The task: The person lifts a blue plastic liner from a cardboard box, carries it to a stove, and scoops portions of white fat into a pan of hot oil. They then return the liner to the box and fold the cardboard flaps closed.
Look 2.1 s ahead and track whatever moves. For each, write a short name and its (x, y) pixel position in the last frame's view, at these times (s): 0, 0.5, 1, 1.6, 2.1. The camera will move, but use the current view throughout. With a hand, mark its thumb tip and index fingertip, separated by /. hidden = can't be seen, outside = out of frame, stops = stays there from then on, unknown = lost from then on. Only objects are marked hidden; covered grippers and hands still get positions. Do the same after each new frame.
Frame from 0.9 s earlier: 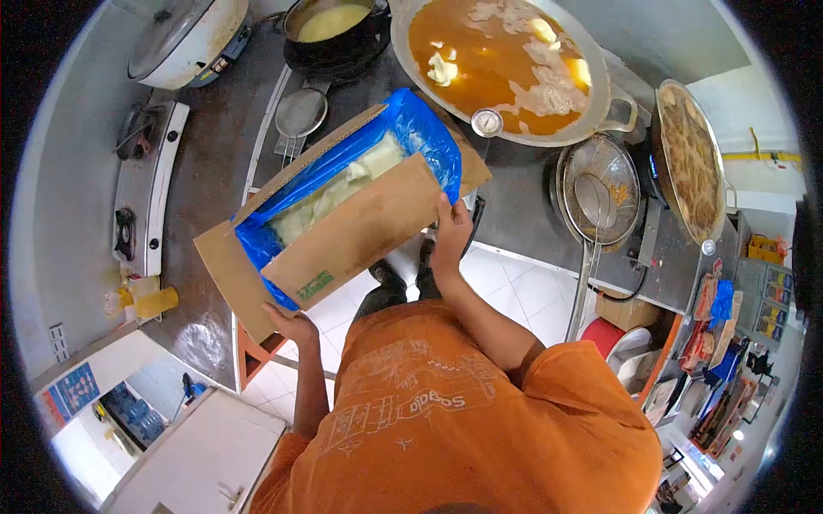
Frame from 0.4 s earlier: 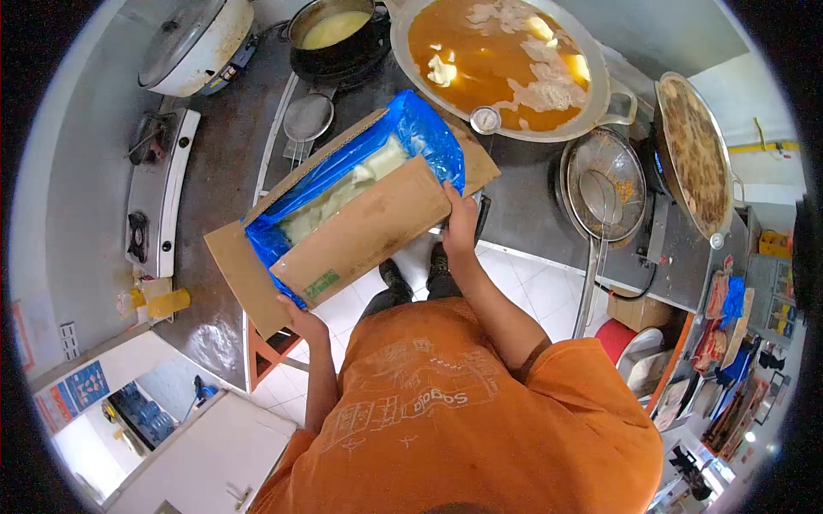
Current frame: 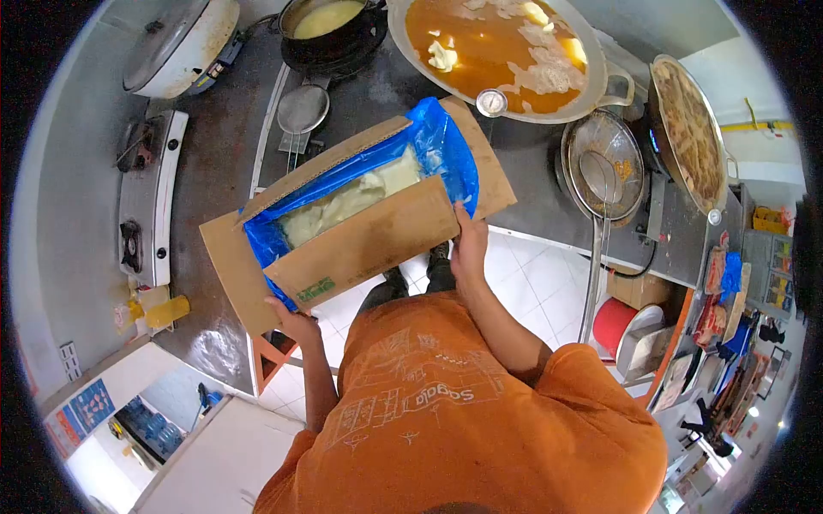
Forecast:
cardboard box with blue liner and white fat: (360, 215) (348, 224) (370, 286) (488, 384) (533, 378)
left hand: (266, 300)/(274, 282) (274, 302)/(261, 293) (250, 328)/(249, 312) (417, 378)/(410, 367) (516, 351)/(511, 350)
right hand: (461, 202)/(458, 195) (455, 203)/(465, 189) (484, 302)/(500, 289) (522, 413)/(526, 410) (532, 418)/(529, 419)

